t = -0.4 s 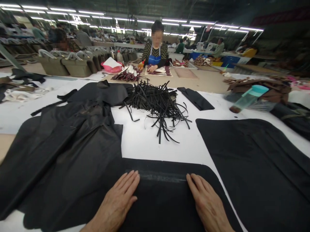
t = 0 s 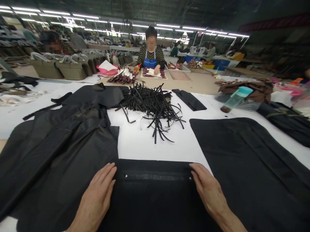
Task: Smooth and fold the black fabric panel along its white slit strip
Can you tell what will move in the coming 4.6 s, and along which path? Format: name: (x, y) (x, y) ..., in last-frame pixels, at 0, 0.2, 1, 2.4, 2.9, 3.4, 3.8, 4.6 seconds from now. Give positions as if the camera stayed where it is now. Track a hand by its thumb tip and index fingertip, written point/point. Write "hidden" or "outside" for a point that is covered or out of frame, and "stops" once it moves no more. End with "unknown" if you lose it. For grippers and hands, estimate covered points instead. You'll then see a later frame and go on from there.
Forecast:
black fabric panel with slit: (156, 200) (165, 202) (166, 201) (171, 206) (152, 208) (143, 208) (148, 208) (152, 206)
left hand: (116, 185)/(121, 170) (149, 211)/(161, 198) (154, 203)/(167, 195) (170, 189)/(174, 188) (123, 181)/(131, 184) (125, 183)/(132, 184) (141, 183)/(149, 182) (144, 192)/(148, 191)
right hand: (194, 172)/(187, 166) (172, 168)/(167, 164) (173, 156)/(172, 160) (187, 188)/(175, 179) (185, 187)/(178, 190) (157, 187)/(151, 187) (155, 185)/(151, 187) (156, 187)/(152, 187)

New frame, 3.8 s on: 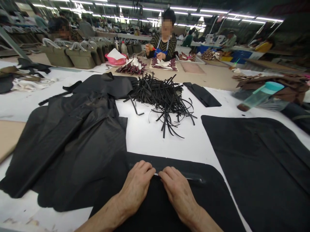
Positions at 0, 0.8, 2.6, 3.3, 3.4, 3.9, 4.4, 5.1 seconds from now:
black fabric panel with slit: (156, 200) (159, 199) (166, 199) (168, 205) (165, 204) (163, 202) (151, 198) (150, 197)
left hand: (149, 175)/(157, 175) (151, 184)/(155, 183) (118, 181)/(135, 174) (146, 188)/(158, 181) (154, 189)/(163, 181) (154, 187)/(162, 178) (130, 177)/(141, 173) (136, 171)/(140, 171)
right hand: (163, 178)/(159, 180) (164, 181)/(159, 180) (213, 198)/(199, 181) (191, 192)/(180, 183) (178, 191)/(168, 180) (176, 193)/(165, 180) (168, 183)/(162, 183) (154, 172)/(152, 174)

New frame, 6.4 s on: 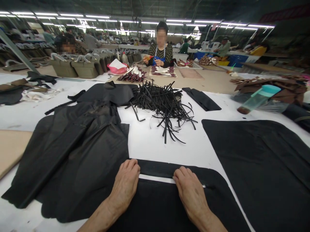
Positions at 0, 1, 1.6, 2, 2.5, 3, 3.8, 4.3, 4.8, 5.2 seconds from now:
black fabric panel with slit: (157, 203) (165, 201) (161, 202) (161, 204) (169, 205) (176, 207) (181, 207) (184, 208) (191, 212) (193, 211)
left hand: (138, 170)/(140, 175) (146, 180)/(164, 175) (134, 180)/(145, 172) (131, 181)/(138, 170) (152, 185)/(161, 176) (158, 185)/(170, 177) (164, 190)/(172, 178) (170, 190)/(180, 178) (182, 190)/(189, 180) (186, 189)/(192, 180)
right hand: (177, 176)/(176, 182) (179, 173)/(177, 178) (179, 174)/(178, 178) (178, 173)/(178, 178) (179, 173)/(178, 178) (191, 182)/(184, 177) (199, 179)/(198, 182) (200, 177)/(197, 181) (201, 176)/(197, 180) (207, 184)/(205, 180)

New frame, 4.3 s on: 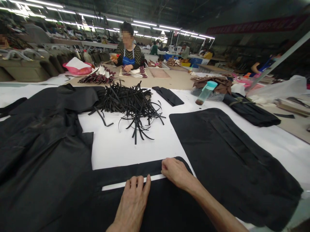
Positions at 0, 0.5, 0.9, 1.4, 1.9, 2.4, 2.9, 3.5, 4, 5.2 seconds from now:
black fabric panel with slit: (153, 204) (159, 204) (161, 202) (163, 203) (167, 203) (162, 203) (147, 207) (118, 219) (119, 221) (138, 207)
left hand: (140, 191)/(149, 175) (151, 186)/(157, 174) (154, 184)/(160, 173) (156, 185)/(163, 173) (159, 182)/(167, 172) (152, 184)/(160, 173) (133, 193)/(140, 182) (100, 215)/(112, 195) (100, 219)/(112, 197) (123, 203)/(139, 186)
right hand: (167, 168)/(164, 172) (167, 167)/(164, 172) (172, 172)/(169, 169) (172, 172)/(172, 172) (177, 167)/(175, 168) (174, 171)/(174, 172) (175, 170)/(174, 174) (122, 186)/(118, 192) (106, 182)/(108, 184) (149, 193)/(137, 185)

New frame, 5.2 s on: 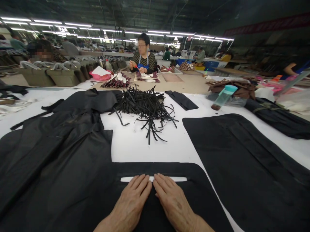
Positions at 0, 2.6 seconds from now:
black fabric panel with slit: (153, 203) (158, 195)
left hand: (138, 197)/(153, 183) (134, 203)/(149, 194)
right hand: (162, 192)/(151, 182) (185, 189)/(174, 182)

